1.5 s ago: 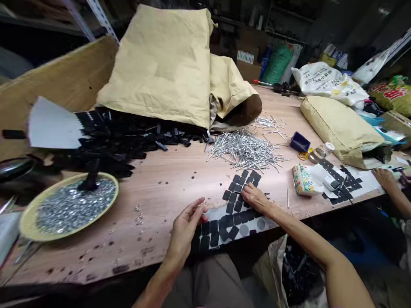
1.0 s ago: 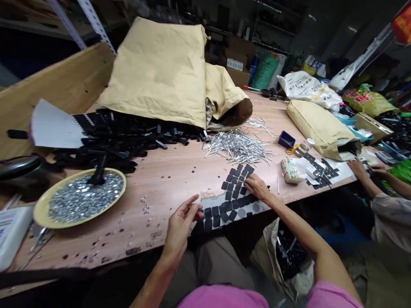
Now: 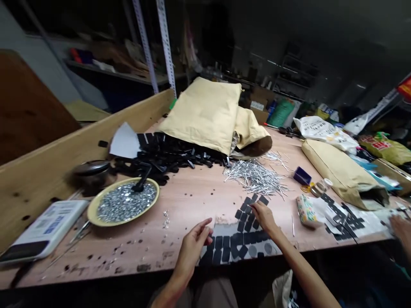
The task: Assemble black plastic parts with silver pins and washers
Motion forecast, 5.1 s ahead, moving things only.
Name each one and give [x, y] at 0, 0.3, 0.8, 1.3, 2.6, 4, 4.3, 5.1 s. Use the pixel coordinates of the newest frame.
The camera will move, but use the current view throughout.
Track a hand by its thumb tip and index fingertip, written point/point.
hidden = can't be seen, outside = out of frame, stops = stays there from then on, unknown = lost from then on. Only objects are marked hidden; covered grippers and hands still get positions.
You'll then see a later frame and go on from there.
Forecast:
bunch of black plastic parts: hidden hidden hidden hidden [195, 180] [191, 188] [183, 183] [193, 185]
left hand: [212, 227]/[212, 220] [196, 203]/[195, 198] [201, 193]/[195, 184] [199, 190]/[192, 183] [197, 179]/[200, 183] [182, 193]/[189, 182] [189, 182]/[190, 182] [206, 187]/[206, 186]
right hand: [252, 208]/[249, 209] [219, 167]/[218, 169] [183, 135]/[189, 131] [186, 148]/[190, 146] [216, 172]/[216, 175] [211, 164]/[211, 162] [209, 168]/[211, 160] [211, 192]/[212, 181]

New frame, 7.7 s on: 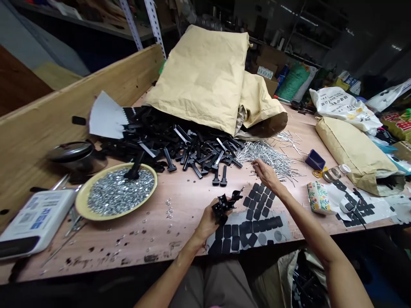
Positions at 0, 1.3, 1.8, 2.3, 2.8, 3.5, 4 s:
bunch of black plastic parts: [225, 206] [215, 197] [224, 198] stops
left hand: [232, 210]/[230, 200] [225, 204]/[223, 205] [234, 205]/[232, 200] [238, 206]/[234, 204] [233, 205]/[234, 198] [226, 201]/[228, 196] [238, 209]/[236, 203]
right hand: [253, 166]/[248, 166] [247, 163]/[244, 165] [239, 181]/[240, 181] [244, 187]/[241, 186] [259, 171]/[253, 171] [238, 186]/[232, 188] [221, 194]/[217, 175]

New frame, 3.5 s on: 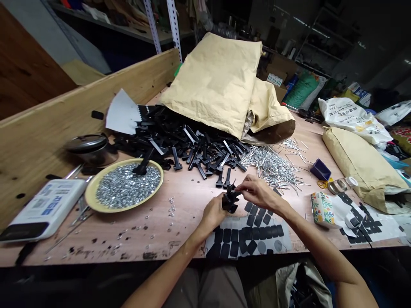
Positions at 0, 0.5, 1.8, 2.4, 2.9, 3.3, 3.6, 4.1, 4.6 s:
bunch of black plastic parts: [230, 199] [230, 202] [158, 187] [201, 193] [227, 196] [227, 199] [223, 194] [236, 183] [240, 181]
left hand: [228, 205]/[231, 200] [240, 215]/[239, 208] [179, 189]/[176, 183] unknown
right hand: [242, 191]/[236, 192] [226, 198]/[223, 178] [241, 178]/[238, 179] [249, 169]/[243, 169] [239, 192]/[226, 187] [223, 204]/[210, 187] [241, 180]/[239, 190] [237, 190]/[233, 181] [234, 186]/[229, 180]

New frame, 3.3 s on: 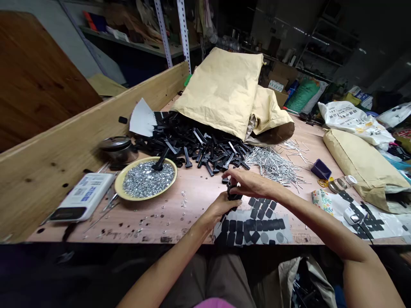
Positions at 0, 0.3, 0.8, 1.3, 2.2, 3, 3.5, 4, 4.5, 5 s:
bunch of black plastic parts: [232, 191] [229, 185] [240, 177] [244, 176] [231, 177] [225, 174] [206, 180] hidden hidden hidden
black T-shaped part with silver pin: hidden hidden hidden hidden hidden hidden [236, 178] [238, 178] [218, 215] [175, 255]
black T-shaped part with silver pin: hidden hidden hidden hidden hidden hidden hidden [201, 175] [203, 189] [203, 189]
left hand: [245, 202]/[241, 198] [240, 195]/[237, 195] unknown
right hand: [230, 192]/[218, 178] [244, 173]/[243, 184] [241, 183]/[237, 176] [238, 180]/[234, 176] [232, 181]/[228, 176] [230, 186]/[228, 173] [235, 187]/[232, 182] [239, 187]/[241, 179] [230, 193]/[229, 193] [189, 198]/[189, 201]

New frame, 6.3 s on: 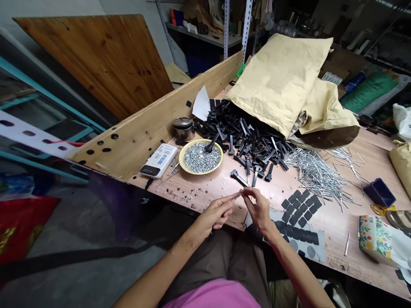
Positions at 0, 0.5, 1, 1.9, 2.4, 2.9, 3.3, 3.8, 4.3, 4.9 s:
black T-shaped part with silver pin: [222, 211] [221, 225] [230, 222] [245, 219] [248, 219] [269, 218] [329, 224] [332, 221] [315, 233] [355, 270]
black T-shaped part with silver pin: [240, 179] [240, 179] [240, 179] [240, 179] [240, 179] [240, 179] [236, 182] [236, 185] [245, 199] [255, 214]
left hand: [238, 201]/[240, 194] [241, 214]/[249, 208] [248, 216]/[252, 210] [252, 217]/[264, 207] [256, 212]/[262, 208] [271, 207]/[271, 205] [247, 189]/[248, 189] [250, 195]/[251, 197] [270, 206]/[269, 205] [281, 219]/[270, 216]
right hand: [243, 194]/[240, 191] [250, 205]/[244, 205] [256, 212]/[247, 210] [268, 209]/[265, 213] [270, 200]/[271, 218] [271, 211]/[265, 213] [316, 206]/[312, 206] [309, 209]/[302, 213] [296, 223]/[295, 228] [343, 255]/[335, 255]

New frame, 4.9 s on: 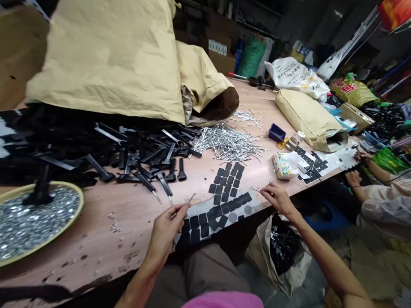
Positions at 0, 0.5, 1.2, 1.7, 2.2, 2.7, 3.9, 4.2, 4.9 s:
black T-shaped part with silver pin: [270, 194] [252, 176] hidden hidden hidden hidden hidden hidden hidden
black T-shaped part with silver pin: [175, 217] [171, 217] [175, 223] [141, 227] [95, 264] [66, 264] [99, 245] [107, 240] [115, 246]
left hand: [191, 206]/[188, 208] [188, 203]/[186, 206] [193, 209]/[189, 211] [154, 207]/[156, 214] [89, 234]/[103, 225] [70, 236]/[106, 218] [113, 224]/[133, 205] [123, 223]/[143, 203] [132, 227]/[156, 208]
right hand: [260, 191]/[258, 194] [237, 171]/[234, 173] [296, 223]/[294, 223] [181, 185]/[178, 188] [113, 208]/[112, 210] [79, 211]/[92, 216] [125, 211]/[128, 212] [139, 205]/[135, 211] [144, 214]/[141, 216]

